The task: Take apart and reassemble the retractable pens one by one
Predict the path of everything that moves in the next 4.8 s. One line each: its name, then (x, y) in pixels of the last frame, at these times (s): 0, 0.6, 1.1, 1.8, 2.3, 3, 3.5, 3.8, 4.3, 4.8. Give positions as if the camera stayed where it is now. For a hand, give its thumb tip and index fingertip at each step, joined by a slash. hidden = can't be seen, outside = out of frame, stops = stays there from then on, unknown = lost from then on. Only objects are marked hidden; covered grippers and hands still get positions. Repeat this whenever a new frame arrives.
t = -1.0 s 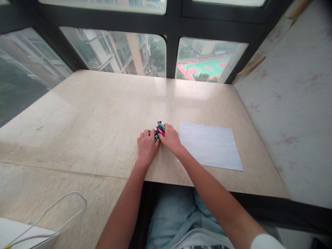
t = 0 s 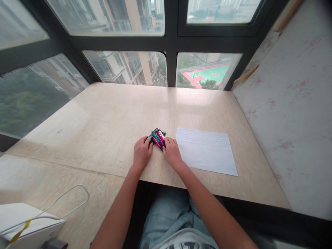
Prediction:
pink pen barrel: hidden hidden hidden (159, 140) (158, 144) (159, 156) (193, 162) (192, 161) (191, 163) (189, 160)
small silver pen tip: hidden hidden hidden hidden hidden (170, 153) (209, 161) (210, 157) hidden hidden
black rubber pen grip: hidden hidden hidden hidden hidden (166, 154) (201, 162) (203, 158) (201, 164) (203, 163)
left hand: (152, 144)/(152, 137) (155, 150)/(156, 149) (160, 152)/(161, 150) (153, 143)/(154, 138) (148, 144)/(150, 140) (148, 151)/(149, 147) (191, 165)/(192, 162) (193, 163)/(193, 161) (190, 164)/(189, 164) (198, 162)/(198, 162)
right hand: (165, 147)/(163, 140) (175, 154)/(175, 157) (167, 153)/(168, 153) (165, 144)/(162, 137) (165, 147)/(162, 139) (169, 155)/(168, 155) (205, 162)/(204, 161) (220, 160)/(217, 160) (206, 162)/(208, 171) (210, 159)/(210, 173)

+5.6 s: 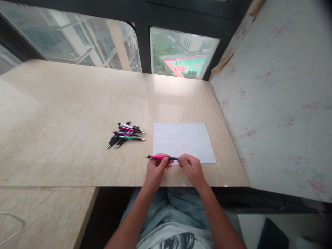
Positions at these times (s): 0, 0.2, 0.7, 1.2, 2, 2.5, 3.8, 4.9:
small silver pen tip: hidden (179, 158) (178, 157) (180, 149) (170, 141) stops
black rubber pen grip: (174, 158) (173, 158) (172, 157) (170, 156) (169, 154) (181, 157) (173, 143) (173, 143)
right hand: (180, 158)/(178, 163) (179, 159)/(178, 160) (180, 158)/(178, 157) (183, 150)/(182, 150) (177, 146)/(172, 152) (182, 159)/(178, 157) (187, 146)/(180, 148) (180, 160)/(178, 161)

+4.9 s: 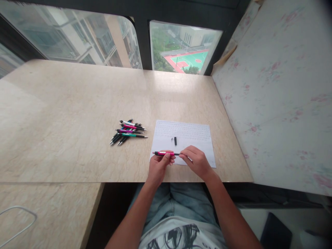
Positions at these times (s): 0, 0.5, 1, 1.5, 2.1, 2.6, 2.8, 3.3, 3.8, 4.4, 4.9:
black plastic pen front tube: (177, 154) (179, 154) (179, 153) (180, 154) (177, 153) (176, 153) (176, 153) (177, 152) (177, 151) (193, 153) (189, 151)
left hand: (170, 154)/(173, 153) (170, 154)/(173, 153) (169, 153)/(172, 151) (170, 154)/(173, 152) (167, 152)/(170, 151) (168, 153)/(170, 151) (167, 153)/(170, 151) (167, 153)/(170, 151) (165, 151)/(168, 149) stops
right hand: (182, 156)/(180, 158) (181, 158)/(179, 155) (190, 149)/(185, 149) (179, 157)/(179, 153) (181, 153)/(180, 159) (179, 154)/(177, 153) (181, 150)/(179, 157) (181, 150)/(181, 159) (182, 153)/(179, 152) (198, 155)/(194, 153) (195, 152)/(189, 150)

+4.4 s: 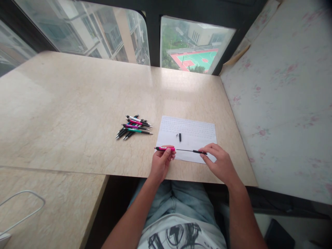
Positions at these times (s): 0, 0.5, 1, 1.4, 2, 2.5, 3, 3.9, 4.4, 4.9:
black plastic pen front tube: (199, 152) (197, 149) (199, 144) (186, 137) (183, 136) stops
left hand: (171, 149)/(173, 147) (169, 149)/(172, 148) (163, 148)/(166, 146) (167, 149)/(170, 147) (170, 149)/(173, 148) (174, 150)/(176, 149) (173, 149)/(175, 148) (171, 148)/(172, 146) (172, 148)/(173, 146) (175, 151)/(176, 149)
right hand: (203, 154)/(199, 152) (202, 151)/(196, 149) (204, 148)/(201, 146) (187, 139)/(187, 137) (198, 140)/(195, 140) (191, 152)/(187, 153) (191, 152)/(187, 152) (195, 142)/(193, 143) (193, 140)/(188, 141) (189, 158)/(188, 159)

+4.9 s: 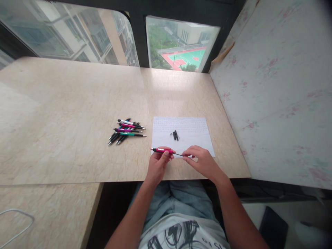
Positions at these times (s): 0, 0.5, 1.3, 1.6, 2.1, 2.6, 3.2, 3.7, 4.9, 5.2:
pink pen barrel: (162, 150) (159, 149) (164, 150) (164, 149) (159, 149) (158, 149) (164, 149) (191, 138) stops
thin black ink refill: (179, 155) (189, 140) (183, 138) stops
left hand: (169, 152)/(170, 150) (164, 149)/(166, 148) (170, 151)/(168, 149) (171, 151)/(168, 150) (164, 150)/(164, 149) (164, 150)/(164, 149) (170, 153)/(168, 153) (168, 154)/(169, 156) (174, 154)/(175, 162) (174, 154)/(176, 161)
right hand: (184, 157)/(182, 159) (194, 147)/(192, 147) (175, 148)/(170, 149) (175, 150)/(171, 149) (189, 139)/(187, 138) (185, 138)/(183, 137) (170, 156)/(169, 154) (195, 145)/(194, 144) (180, 153)/(179, 165) (193, 140)/(194, 139)

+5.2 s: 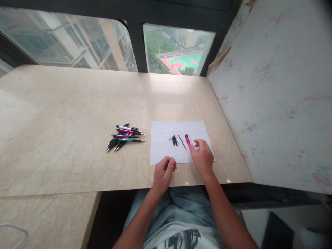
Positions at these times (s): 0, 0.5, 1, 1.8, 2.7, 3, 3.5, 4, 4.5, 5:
pink pen barrel: (188, 141) (176, 149) (163, 155) (161, 155) (161, 155) (161, 155) (161, 156) (155, 155) (152, 154) (157, 156)
thin black ink refill: (183, 142) (183, 142) (183, 142) (183, 142) (183, 142) (183, 142) (183, 142) (183, 142) (180, 147) (174, 157)
left hand: (174, 160)/(176, 167) (172, 159)/(174, 156) (165, 157)/(167, 157) (162, 156)/(164, 156) (163, 156)/(165, 155) (163, 156)/(166, 156) (163, 156)/(166, 156) (154, 155)/(156, 156) (150, 154)/(152, 156) (158, 156)/(160, 155)
right hand: (192, 145)/(194, 143) (183, 154)/(181, 154) (185, 148)/(180, 147) (186, 141)/(184, 140) (173, 158)/(171, 158) (172, 159)/(171, 159) (175, 157)/(171, 159) (187, 147)/(187, 149) (188, 155)/(186, 152) (187, 159)/(183, 159)

